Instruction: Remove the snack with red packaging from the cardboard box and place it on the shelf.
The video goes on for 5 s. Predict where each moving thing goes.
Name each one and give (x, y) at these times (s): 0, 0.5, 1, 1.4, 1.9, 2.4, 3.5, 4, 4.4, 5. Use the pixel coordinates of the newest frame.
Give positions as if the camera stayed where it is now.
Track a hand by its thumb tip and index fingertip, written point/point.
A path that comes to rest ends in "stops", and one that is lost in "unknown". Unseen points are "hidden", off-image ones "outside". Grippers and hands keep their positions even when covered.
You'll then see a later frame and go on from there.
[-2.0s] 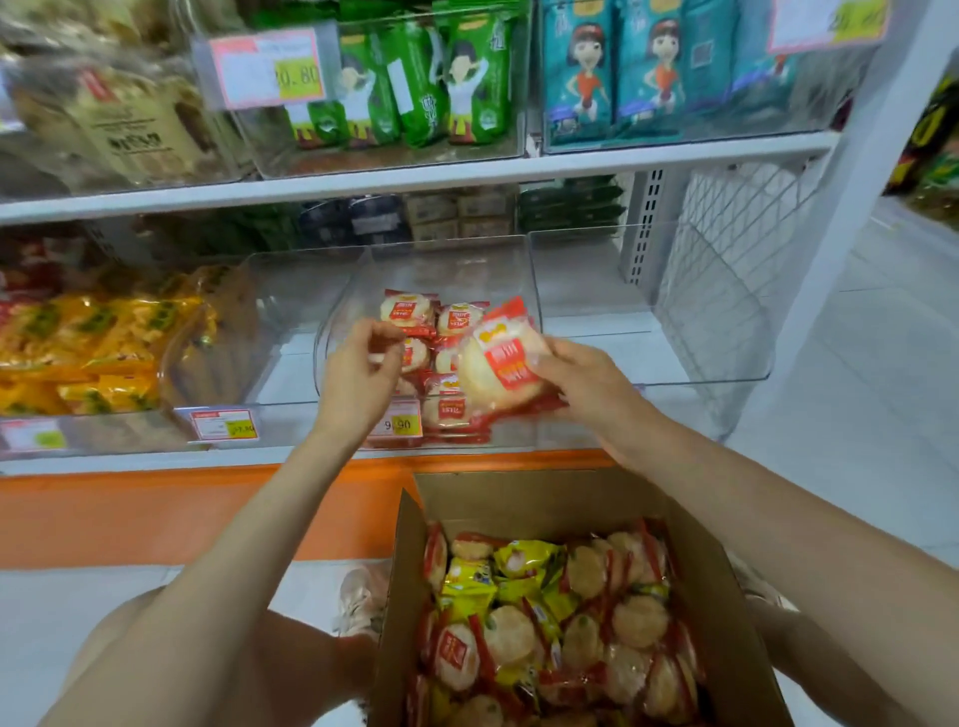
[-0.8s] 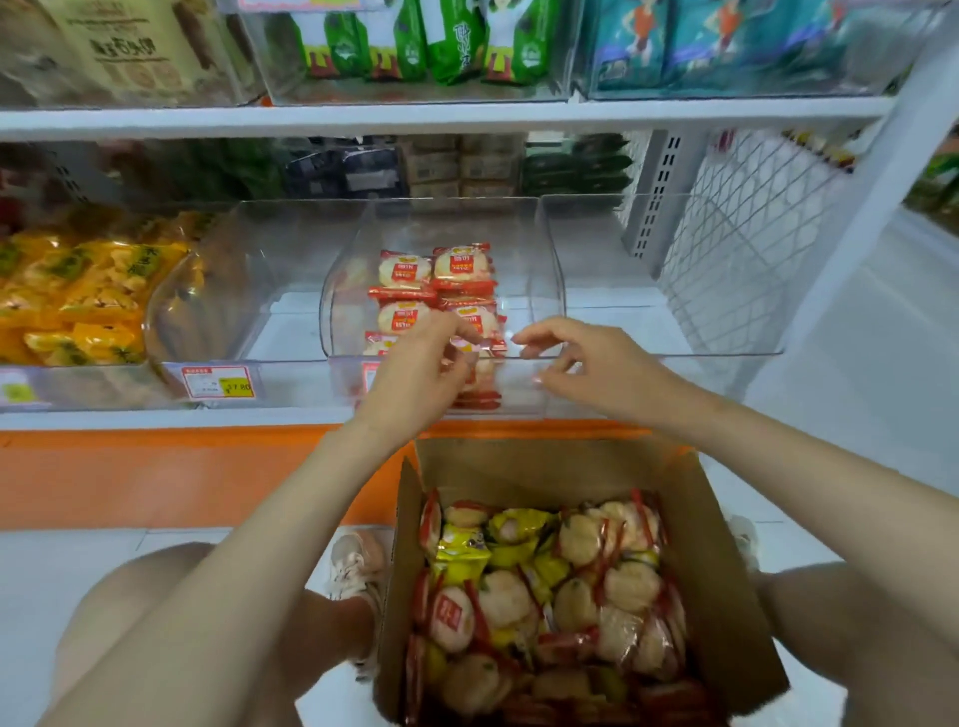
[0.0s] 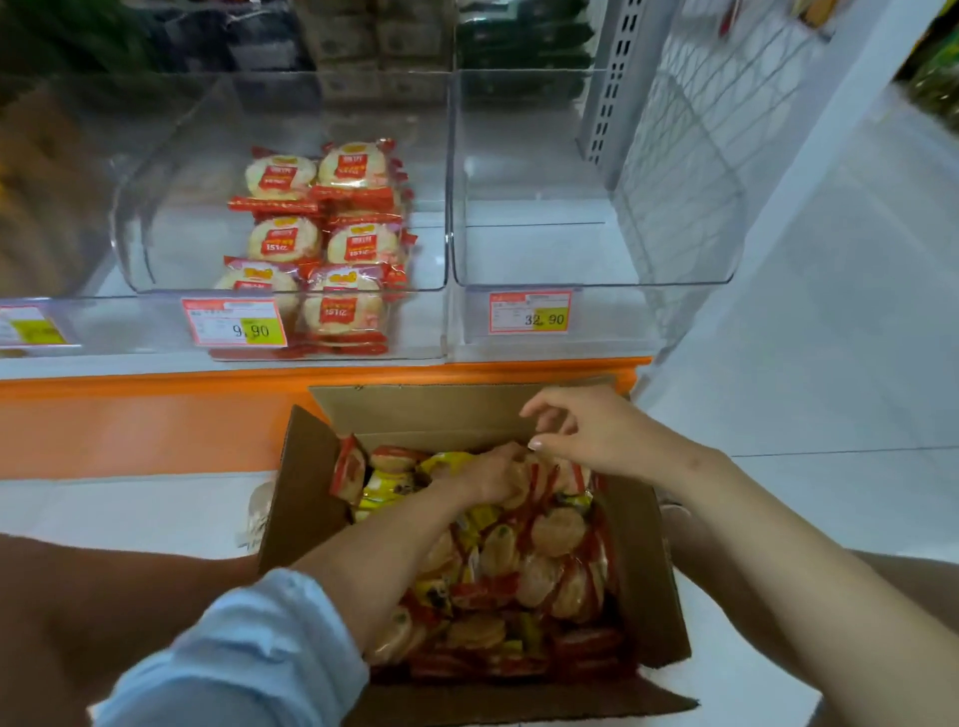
red-wrapped rice cracker pack: (517, 483) (493, 492) (526, 434) (553, 431) (546, 455) (547, 459) (531, 416) (502, 415) stops
red-wrapped rice cracker pack: (484, 592) (484, 592) (484, 592) (484, 592) (481, 583) (483, 589) (485, 430) (425, 427) (419, 388) (429, 427)
left hand: (521, 496)/(521, 451) (502, 502)/(498, 495) (516, 462)/(514, 436) (487, 467)/(485, 429) (462, 584)/(482, 572) (449, 587)/(466, 605) (462, 435)/(465, 373) (405, 425)/(403, 391) (397, 400)/(389, 363) (440, 421)/(409, 418)
right hand: (522, 439)/(515, 412) (535, 450)/(527, 428) (538, 441)/(533, 400) (558, 446)/(552, 404) (551, 463)/(541, 426) (553, 470)/(539, 434) (540, 447)/(530, 369) (522, 434)/(523, 361) (517, 437)/(520, 365) (509, 437)/(512, 367)

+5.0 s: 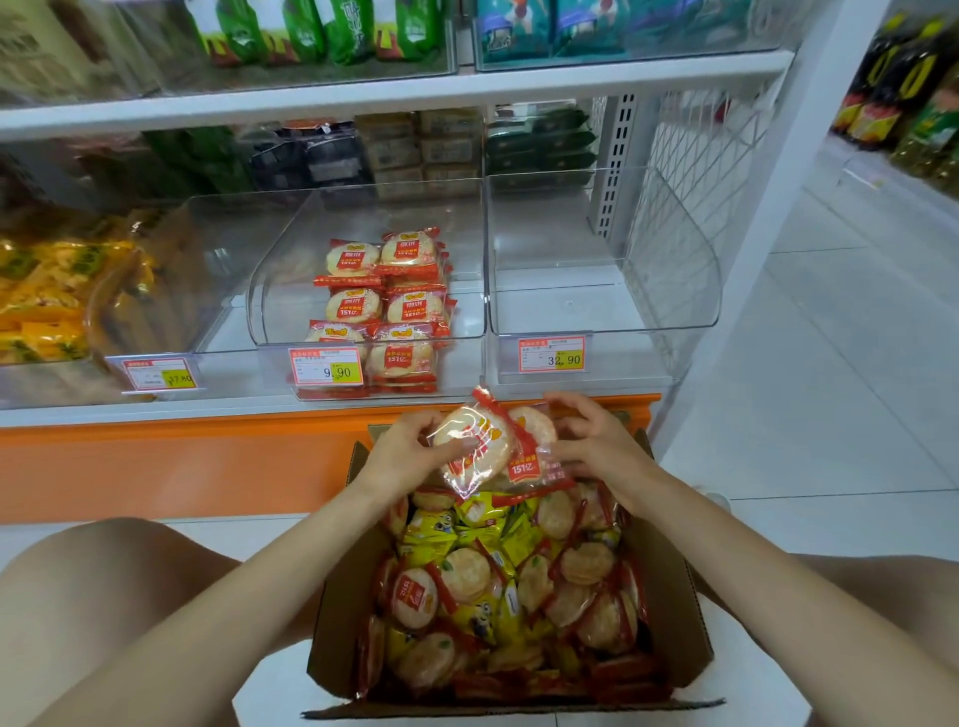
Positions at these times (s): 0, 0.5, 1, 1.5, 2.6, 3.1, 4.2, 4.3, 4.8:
red-wrapped rice cracker pack: (472, 447) (496, 445) (502, 428) (376, 276) (335, 288) (333, 281) (340, 286) stops
red-wrapped rice cracker pack: (466, 574) (466, 574) (466, 574) (466, 574) (466, 574) (466, 574) (466, 574) (466, 574) (489, 544)
left hand: (482, 441)/(455, 441) (483, 462)/(466, 464) (466, 407)/(457, 411) (282, 279)/(278, 276) (278, 294)/(282, 295) (304, 295)/(306, 301) (456, 630)/(460, 558) (461, 613)/(467, 549) (485, 562)/(484, 526)
right hand: (538, 456)/(538, 400) (530, 452)/(533, 393) (516, 430)/(525, 393) (385, 275)/(394, 267) (342, 319)/(343, 277) (341, 300)/(349, 253) (509, 496)/(495, 463) (515, 492)/(501, 462) (535, 519)/(508, 477)

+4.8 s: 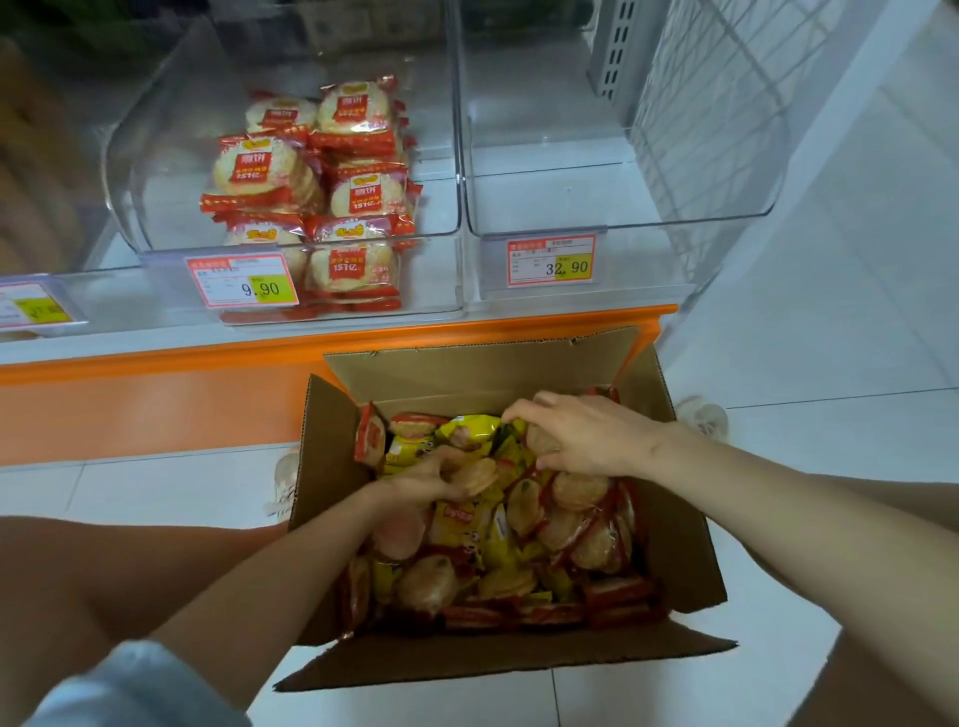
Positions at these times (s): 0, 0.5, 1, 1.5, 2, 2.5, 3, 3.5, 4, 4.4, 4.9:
red-wrapped rice cracker pack: (475, 477) (506, 471) (521, 454) (540, 443) (526, 413) (512, 401) (524, 379) (478, 381) (466, 301) (321, 95) (338, 158)
red-wrapped rice cracker pack: (399, 531) (399, 531) (400, 531) (417, 513) (431, 455) (438, 422) (421, 379) (436, 383) hidden hidden hidden
left hand: (471, 496)/(469, 456) (491, 456)/(508, 454) (396, 522)/(390, 482) (416, 516)/(420, 458) (426, 446)/(423, 418) (425, 407)/(426, 376) (426, 406)/(416, 387) (434, 374)/(456, 382) (369, 245)/(396, 250) (220, 168)/(215, 152) (214, 154)/(209, 136)
right hand: (529, 459)/(496, 411) (520, 471)/(521, 449) (535, 451)/(522, 422) (538, 434)/(532, 391) (536, 400)/(515, 343) (539, 398)/(535, 376) (537, 399)/(522, 372) (498, 406)/(487, 364) (480, 333)/(472, 290) (322, 119)/(339, 104) (350, 150)/(364, 148)

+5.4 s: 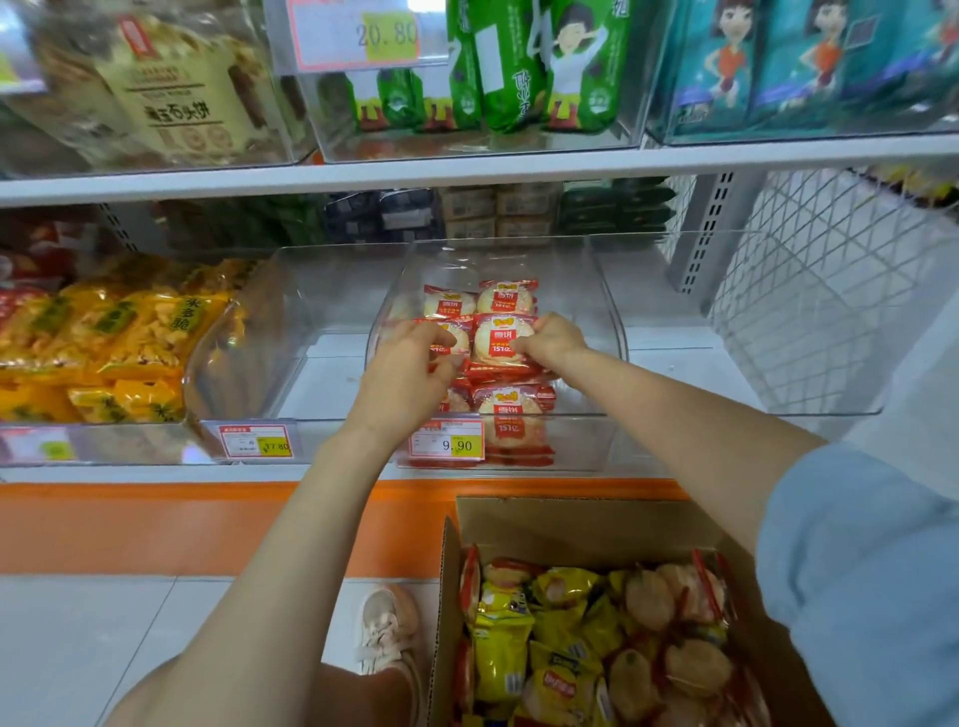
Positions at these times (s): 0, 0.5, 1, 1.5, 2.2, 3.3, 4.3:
red-wrapped rice cracker pack: (469, 585) (469, 585) (476, 586) (470, 574) (594, 554) (611, 540) (615, 543)
red-wrapped rice cracker pack: (463, 675) (463, 675) (463, 675) (463, 675) (463, 675) (464, 667) (544, 595)
left hand: (459, 343)/(449, 330) (527, 414)/(535, 400) (498, 588)/(500, 560) (492, 609)/(489, 581) (593, 574)/(593, 552) (501, 674)/(494, 650) (533, 621)/(528, 587)
right hand: (509, 342)/(528, 329) (584, 448)/(570, 380) (623, 552)/(597, 481) (621, 556)/(591, 501) (638, 587)/(612, 535) (649, 562)/(629, 524) (659, 572)/(637, 538)

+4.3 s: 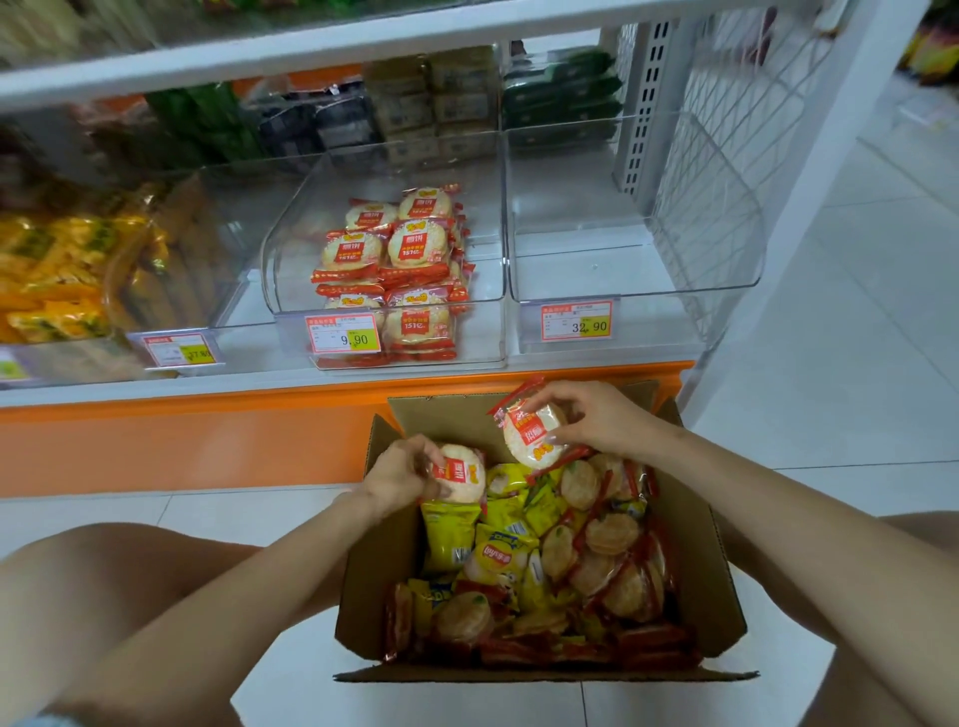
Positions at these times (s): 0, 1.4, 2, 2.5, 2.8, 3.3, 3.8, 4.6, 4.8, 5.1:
red-wrapped rice cracker pack: (532, 430) (548, 425) (552, 418) hidden hidden hidden hidden hidden hidden hidden
red-wrapped rice cracker pack: (457, 474) (469, 391) (500, 410) (500, 356) (485, 294) (372, 273) (357, 270) (336, 290) stops
left hand: (448, 494)/(442, 467) (466, 399)/(472, 389) (493, 417)/(506, 392) (497, 356)/(475, 303) (394, 250)/(387, 226) (279, 238)/(270, 219) (279, 235)/(283, 225) (293, 241)/(300, 233) (313, 247)/(319, 239) (411, 314)/(426, 296)
right hand: (545, 443)/(524, 414) (559, 416)/(554, 384) (555, 378)/(544, 357) (509, 358)/(516, 320) (498, 299)/(512, 269) (372, 265)/(391, 251) (357, 259)/(376, 262) (353, 288)/(370, 279) (363, 286)/(370, 277) (487, 350)/(471, 331)

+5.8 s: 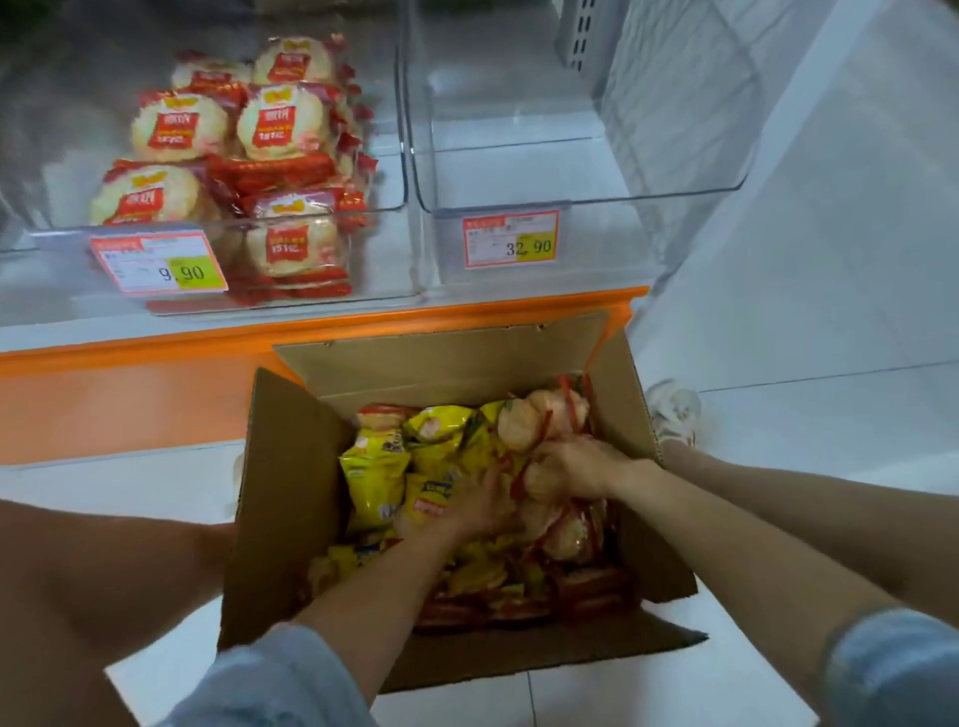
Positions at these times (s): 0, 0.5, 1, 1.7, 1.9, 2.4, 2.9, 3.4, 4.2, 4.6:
red-wrapped rice cracker pack: (499, 502) (484, 494) (442, 444) (406, 428) (403, 413) (406, 404) hidden hidden hidden hidden
red-wrapped rice cracker pack: (548, 477) (547, 472) (514, 411) (495, 388) (495, 386) (452, 401) (436, 383) (231, 59) (279, 199) (215, 173)
left hand: (520, 506)/(501, 463) (489, 508)/(478, 464) (429, 449)/(444, 431) (396, 456)/(392, 387) (394, 443)/(382, 373) (416, 406)/(404, 361) (417, 420)/(381, 337) (71, 92)/(55, 43) (153, 144)/(156, 118) (142, 157)/(165, 135)
right hand: (534, 479)/(524, 450) (553, 478)/(546, 453) (528, 429)/(534, 381) (519, 389)/(513, 365) (519, 391)/(512, 370) (481, 403)/(474, 380) (455, 383)/(475, 334) (249, 39)/(285, 14) (280, 187)/(322, 163) (276, 171)/(268, 125)

